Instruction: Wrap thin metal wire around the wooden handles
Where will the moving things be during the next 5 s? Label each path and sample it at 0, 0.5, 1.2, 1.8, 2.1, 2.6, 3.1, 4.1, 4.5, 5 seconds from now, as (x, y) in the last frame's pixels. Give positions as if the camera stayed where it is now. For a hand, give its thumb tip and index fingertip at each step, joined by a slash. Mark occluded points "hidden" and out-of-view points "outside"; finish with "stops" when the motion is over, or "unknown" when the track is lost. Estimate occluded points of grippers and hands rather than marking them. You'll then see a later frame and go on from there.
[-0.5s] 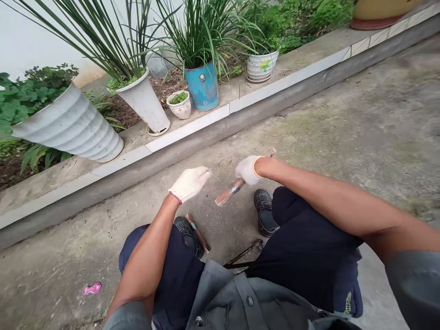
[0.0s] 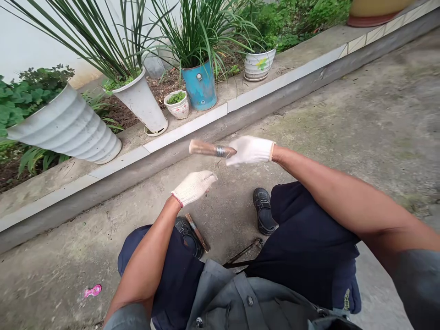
long wooden handle with wire coil: (232, 152) (243, 177) (237, 138) (231, 203) (229, 172) (248, 170) (232, 150) (231, 153) (250, 154) (224, 183)
thin metal wire: (217, 166) (219, 180) (219, 159) (218, 189) (219, 175) (221, 180) (216, 165) (217, 167) (219, 169) (214, 183)
right hand: (228, 165)/(234, 163) (248, 189)/(246, 187) (233, 148)/(238, 148) (243, 207)/(241, 203) (233, 183)/(237, 177) (246, 182)/(244, 178) (227, 163)/(233, 160) (228, 167)/(233, 164) (248, 165)/(246, 161) (230, 192)/(233, 187)

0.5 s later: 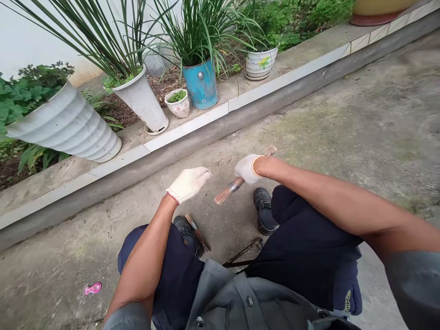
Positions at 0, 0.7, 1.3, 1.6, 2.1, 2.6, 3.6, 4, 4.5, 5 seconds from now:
long wooden handle with wire coil: (244, 177) (238, 137) (232, 203) (230, 172) (249, 169) (233, 149) (232, 152) (251, 154) (225, 182) (253, 153)
thin metal wire: (220, 180) (220, 158) (218, 188) (219, 174) (221, 179) (217, 164) (217, 166) (220, 168) (215, 183) (221, 167)
left hand: (210, 174)/(211, 180) (218, 178)/(215, 188) (210, 174)/(209, 183) (211, 176)/(208, 185) (213, 175)/(212, 183) (215, 177)/(213, 187) (216, 178)/(214, 188) (213, 175)/(214, 181) (216, 180)/(212, 188) (214, 175)/(213, 181)
right hand: (249, 189)/(246, 187) (233, 147)/(239, 147) (244, 207)/(242, 203) (234, 182)/(238, 177) (247, 181)/(245, 177) (228, 162)/(234, 159) (229, 166)/(234, 163) (249, 164)/(247, 161) (231, 192)/(234, 186) (250, 165)/(248, 161)

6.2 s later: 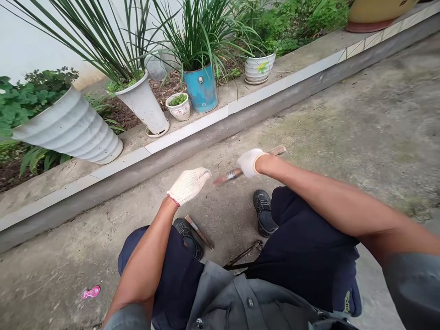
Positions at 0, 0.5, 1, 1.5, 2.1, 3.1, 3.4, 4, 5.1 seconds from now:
long wooden handle with wire coil: (249, 167) (230, 139) (227, 176) (233, 134) (228, 174) (224, 173) (234, 130) (229, 196) (225, 177)
thin metal wire: (219, 175) (213, 155) (211, 169) (216, 148) (219, 172) (215, 172) (218, 149) (215, 182) (216, 176)
left hand: (209, 174)/(211, 180) (211, 170)/(211, 178) (203, 160)/(203, 166) (214, 165)/(216, 172) (213, 169)/(211, 176) (207, 170)/(206, 176) (212, 168)/(213, 175) (209, 168)/(208, 174) (211, 174)/(208, 181)
right hand: (249, 177)/(247, 175) (223, 150)/(230, 148) (237, 180)/(237, 176) (226, 143)/(233, 142) (233, 183)/(235, 177) (226, 184)/(230, 178) (229, 141)/(235, 143) (244, 199)/(241, 195) (229, 187)/(232, 181)

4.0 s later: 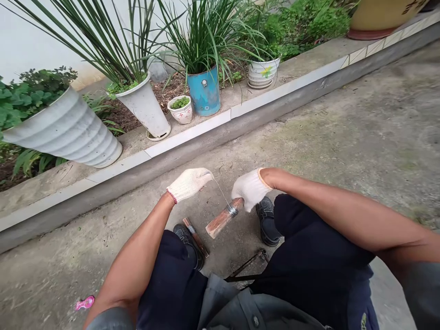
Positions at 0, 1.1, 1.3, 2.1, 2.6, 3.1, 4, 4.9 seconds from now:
long wooden handle with wire coil: (235, 205) (232, 186) (235, 152) (229, 183) (249, 156) (230, 181) (237, 204) (237, 204)
thin metal wire: (221, 191) (222, 185) (221, 166) (219, 183) (224, 169) (221, 182) (225, 194) (226, 195)
left hand: (214, 175)/(213, 182) (216, 182)/(213, 189) (220, 179)/(217, 188) (221, 184)/(214, 194) (222, 181)/(220, 188) (221, 185)/(217, 192) (219, 181)/(217, 189) (220, 182)/(219, 188)
right hand: (251, 209)/(247, 205) (236, 197)/(238, 190) (229, 166)/(235, 164) (235, 196)/(238, 189) (246, 166)/(247, 164) (236, 193)/(240, 186) (249, 212)/(248, 203) (251, 210)/(248, 203)

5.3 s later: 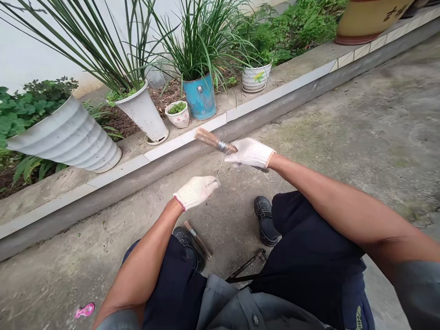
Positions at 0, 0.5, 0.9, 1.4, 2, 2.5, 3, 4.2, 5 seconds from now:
long wooden handle with wire coil: (233, 150) (237, 200) (229, 158) (245, 182) (237, 149) (234, 205) (240, 146) (248, 162) (235, 146)
thin metal wire: (220, 167) (222, 189) (218, 173) (222, 187) (220, 169) (220, 194) (223, 167) (222, 176) (219, 165)
right hand: (227, 160)/(232, 161) (250, 200)/(247, 196) (227, 171)/(232, 169) (249, 190)/(248, 186) (232, 159)/(237, 157) (248, 211)/(245, 204) (234, 157)/(238, 155) (247, 172)/(245, 168) (227, 156)/(232, 156)

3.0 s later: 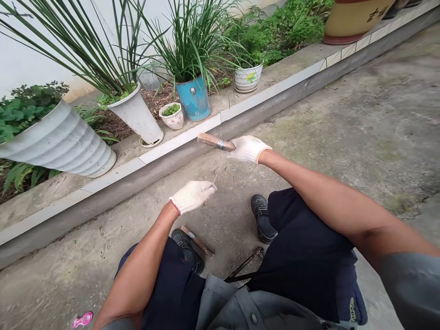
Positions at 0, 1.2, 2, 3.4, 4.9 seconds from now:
long wooden handle with wire coil: (234, 147) (243, 162) (229, 146) (234, 186) (220, 164)
thin metal wire: (217, 168) (216, 176) (213, 166) (214, 189) (212, 176)
left hand: (215, 188)/(215, 194) (209, 184)/(210, 191) (211, 187)/(211, 195) (207, 182)/(207, 190) (214, 186)/(207, 197)
right hand: (228, 158)/(233, 155) (242, 171)/(240, 168) (221, 156)/(226, 156) (240, 193)/(237, 190) (218, 176)/(225, 173)

